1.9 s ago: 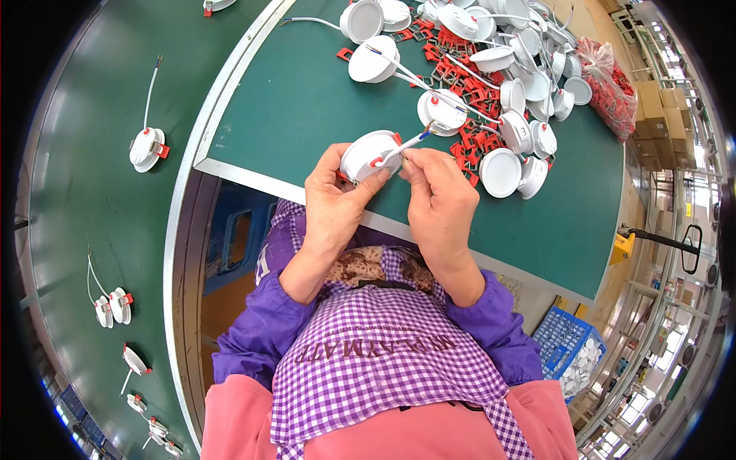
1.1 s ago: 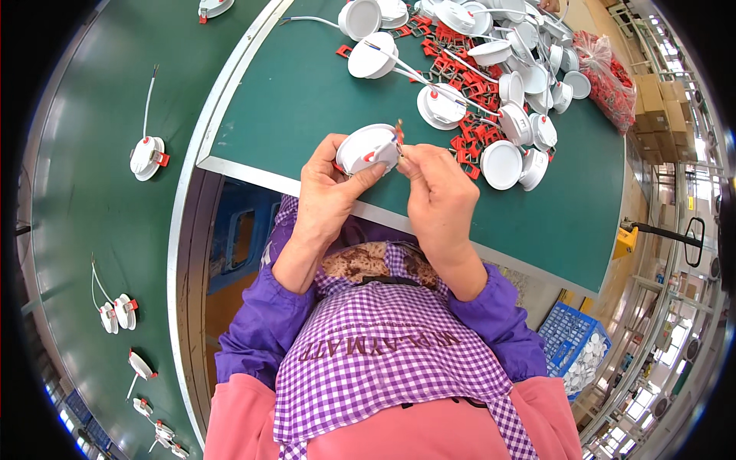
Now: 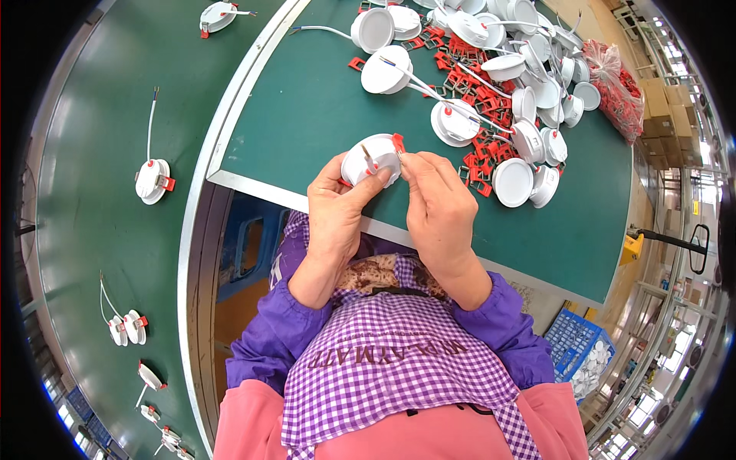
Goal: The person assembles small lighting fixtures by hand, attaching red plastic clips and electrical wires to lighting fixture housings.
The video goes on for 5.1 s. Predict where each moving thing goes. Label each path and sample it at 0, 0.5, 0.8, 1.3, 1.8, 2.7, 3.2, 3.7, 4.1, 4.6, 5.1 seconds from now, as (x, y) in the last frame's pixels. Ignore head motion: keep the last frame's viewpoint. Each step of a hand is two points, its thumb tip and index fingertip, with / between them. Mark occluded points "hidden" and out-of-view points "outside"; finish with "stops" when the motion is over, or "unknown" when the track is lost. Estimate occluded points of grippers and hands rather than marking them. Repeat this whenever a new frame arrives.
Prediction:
white round light housing with wire: (371, 161) (365, 156) (369, 155) (369, 153) (369, 151) (372, 165) (199, 121) (176, 121) stops
white round light housing with wire: (386, 70) (386, 70) (386, 70) (386, 70) (386, 70) (386, 70) (386, 70) (386, 70) (392, 56) (347, 100) (383, 146)
red plastic spring clip: (398, 143) (390, 138) (394, 137) (398, 135) (393, 126) (376, 136) (199, 94) (194, 99) stops
red plastic spring clip: hidden hidden hidden hidden hidden hidden hidden (463, 184) (464, 176) (447, 136) (431, 123)
left hand: (385, 172)/(374, 152) (380, 167)/(370, 147) (386, 165)/(375, 145) (388, 165)/(378, 146) (372, 163)/(365, 134) (360, 164)/(359, 145) (197, 101)/(194, 104) (253, 54)/(231, 22) (402, 68)/(408, 38) (374, 83)/(368, 75) (411, 132)/(401, 122)
right hand: (411, 177)/(407, 153) (410, 162)/(405, 145) (414, 160)/(408, 144) (407, 157)/(408, 147) (393, 162)/(408, 127) (410, 181)/(415, 145) (463, 165)/(472, 151) (468, 168)/(471, 159) (480, 188)/(471, 168) (455, 145)/(448, 136) (440, 137)/(436, 128)

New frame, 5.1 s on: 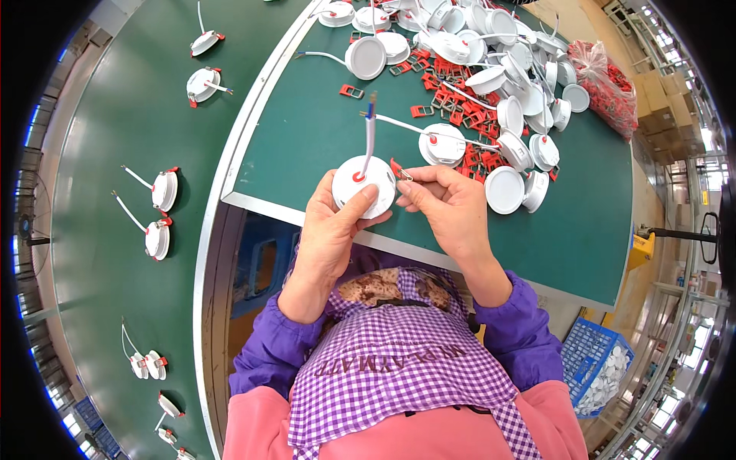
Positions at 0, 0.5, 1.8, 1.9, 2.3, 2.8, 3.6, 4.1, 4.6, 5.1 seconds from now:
white round light housing with wire: (363, 187) (372, 183) (359, 186) (366, 180) (379, 181) (409, 165) (405, 170) (406, 164) (405, 160) (405, 154)
red plastic spring clip: (397, 169) (396, 167) (390, 197) (389, 199) (404, 203) hidden hidden (382, 189) (381, 187) (253, 177)
red plastic spring clip: hidden hidden hidden hidden hidden (468, 141) (437, 147) (426, 150) (430, 148) (429, 145)
left hand: (374, 185)/(367, 172) (386, 189)/(374, 174) (366, 197)/(353, 177) (368, 190)/(358, 172) (372, 178)/(373, 168) (412, 175)/(400, 157) (415, 180)/(410, 165) (418, 177)/(413, 159) stops
right hand: (405, 184)/(403, 173) (411, 187)/(408, 176) (460, 186)/(466, 175) (470, 178)/(476, 165) (469, 171)/(478, 160) (476, 147)/(469, 141) (451, 162)/(450, 150) (442, 169)/(438, 159) (437, 170)/(438, 161) (435, 165)/(443, 147)

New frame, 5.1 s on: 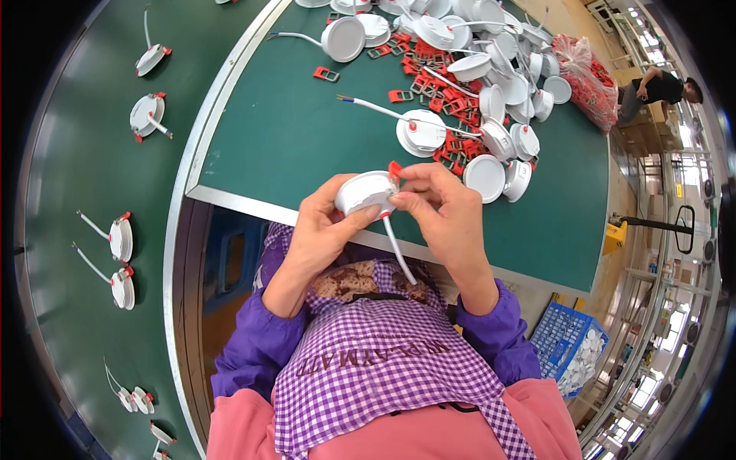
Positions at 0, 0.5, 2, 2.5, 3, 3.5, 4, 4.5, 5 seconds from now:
white round light housing with wire: (367, 194) (120, 182) (162, 162) stops
white round light housing with wire: (421, 132) (421, 132) (369, 163) (356, 183) (354, 174) (358, 170) (365, 169) stops
red plastic spring clip: (203, 211) (127, 209) hidden hidden hidden hidden hidden hidden hidden
red plastic spring clip: (394, 170) (128, 157) hidden hidden hidden hidden hidden hidden hidden
red plastic spring clip: hidden (444, 188) (402, 130) (388, 147) (382, 158) (381, 154) (388, 148) stops
left hand: (377, 210)/(374, 180) (116, 176)/(106, 172) (360, 138)/(368, 134) (369, 187)/(351, 148) (371, 177)/(354, 159) (376, 175)/(361, 163) (383, 174)/(365, 162) (383, 171)/(367, 159) (379, 166)/(363, 155)
right hand: (401, 194)/(409, 172) (451, 193)/(448, 183) (414, 137)/(408, 131) (400, 153)/(397, 147) (395, 177)/(392, 165) (390, 175)/(388, 166) (401, 171)/(400, 159) stops

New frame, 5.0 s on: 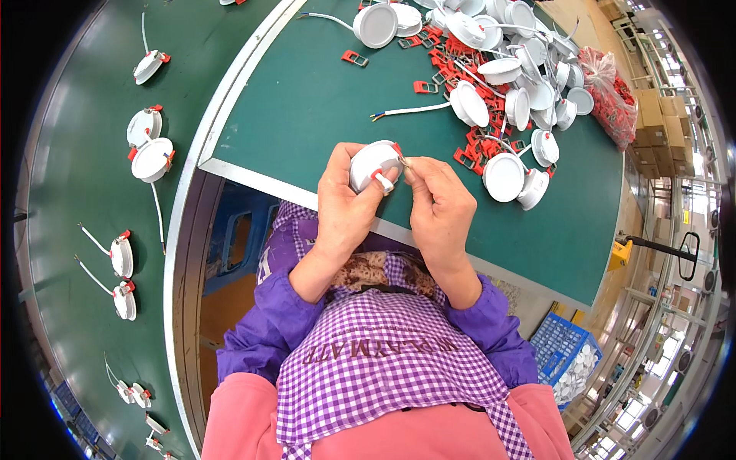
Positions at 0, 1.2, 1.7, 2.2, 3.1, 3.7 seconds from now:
white round light housing with wire: (375, 167) (376, 164) (358, 142) (380, 175) (394, 155) (391, 149)
red plastic spring clip: (398, 151) (407, 149) (378, 120) (359, 214) hidden hidden
red plastic spring clip: hidden hidden (461, 150) (454, 143) (419, 142) (414, 141)
left hand: (392, 169)/(376, 156) (393, 176)/(380, 162) (367, 156)/(351, 127) (365, 152)/(374, 146) (403, 164)/(396, 146) (405, 161)/(398, 144)
right hand: (412, 173)/(411, 159) (409, 171)/(419, 159) (466, 154)/(468, 146) (462, 157)/(463, 150) (434, 164)/(430, 152) (423, 161)/(424, 151)

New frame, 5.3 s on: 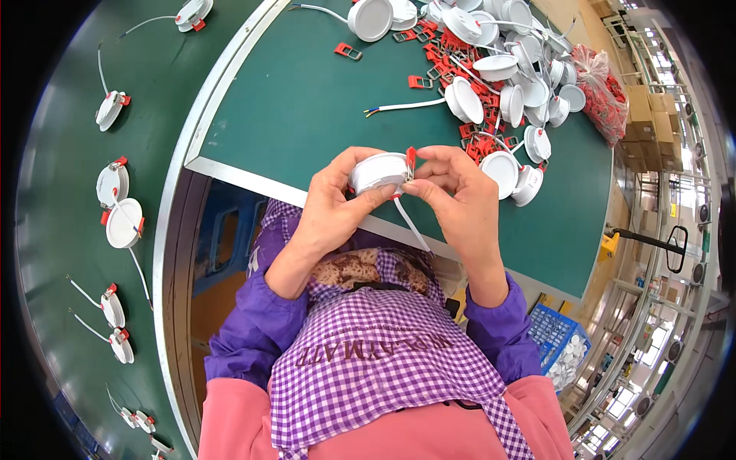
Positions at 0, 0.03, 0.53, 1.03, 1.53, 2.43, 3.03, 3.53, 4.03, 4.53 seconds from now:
white round light housing with wire: (379, 174) (380, 175) (333, 129) (123, 119) (144, 126) stops
white round light housing with wire: (499, 174) (499, 174) (499, 174) (502, 170) (424, 155) (383, 163) (405, 168) (400, 152) (390, 154) (393, 156)
red plastic spring clip: (411, 156) (411, 157) (335, 104) hidden hidden hidden hidden hidden hidden hidden
red plastic spring clip: hidden hidden hidden hidden hidden (490, 151) (472, 146) (455, 141) (430, 155) (426, 151)
left hand: (393, 189)/(387, 161) (393, 189)/(387, 162) (315, 138)/(306, 103) (105, 119)/(86, 114) (413, 183)/(449, 158) (377, 159)/(376, 145) (398, 164)/(407, 151) (388, 150)/(395, 135) (400, 160)/(386, 146) (407, 166)/(385, 156)
right hand: (413, 184)/(420, 158) (413, 183)/(421, 157) (458, 164)/(477, 137) (489, 193)/(515, 148) (427, 197)/(450, 140) (503, 145)/(491, 148) (439, 152)/(427, 155) (465, 144)/(455, 145) (438, 171)/(436, 160) (426, 172)/(427, 164)

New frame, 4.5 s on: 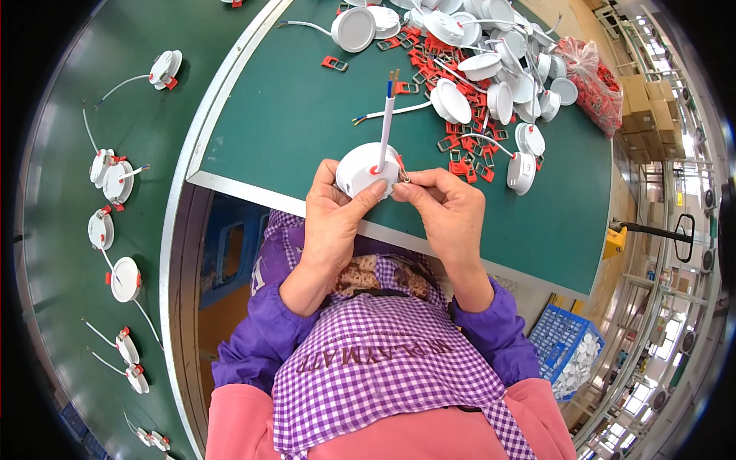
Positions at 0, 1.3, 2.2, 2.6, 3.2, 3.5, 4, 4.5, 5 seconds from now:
white round light housing with wire: (368, 171) (364, 172) (369, 163) (388, 175) (389, 170) (391, 169) (392, 163) (392, 158) (393, 156)
red plastic spring clip: (400, 163) (398, 178) (389, 192) hidden hidden hidden hidden hidden hidden
red plastic spring clip: hidden (462, 166) (485, 141) (434, 142) (412, 149) (410, 149) (407, 142) stops
left hand: (380, 181)/(358, 173) (367, 182)/(357, 155) (373, 179)/(367, 152) (398, 177)/(391, 165) (403, 176)/(393, 164) (405, 175)/(393, 163) (404, 171)/(392, 160) (405, 166)/(392, 157) (407, 165)/(397, 152)
right hand: (401, 185)/(403, 177) (473, 174)/(479, 160) (484, 147)/(480, 149) (446, 151)/(443, 143) (425, 172)/(423, 160) (422, 170)/(421, 159) (419, 168)/(418, 155) (422, 165)/(422, 149) (423, 163)/(419, 149)

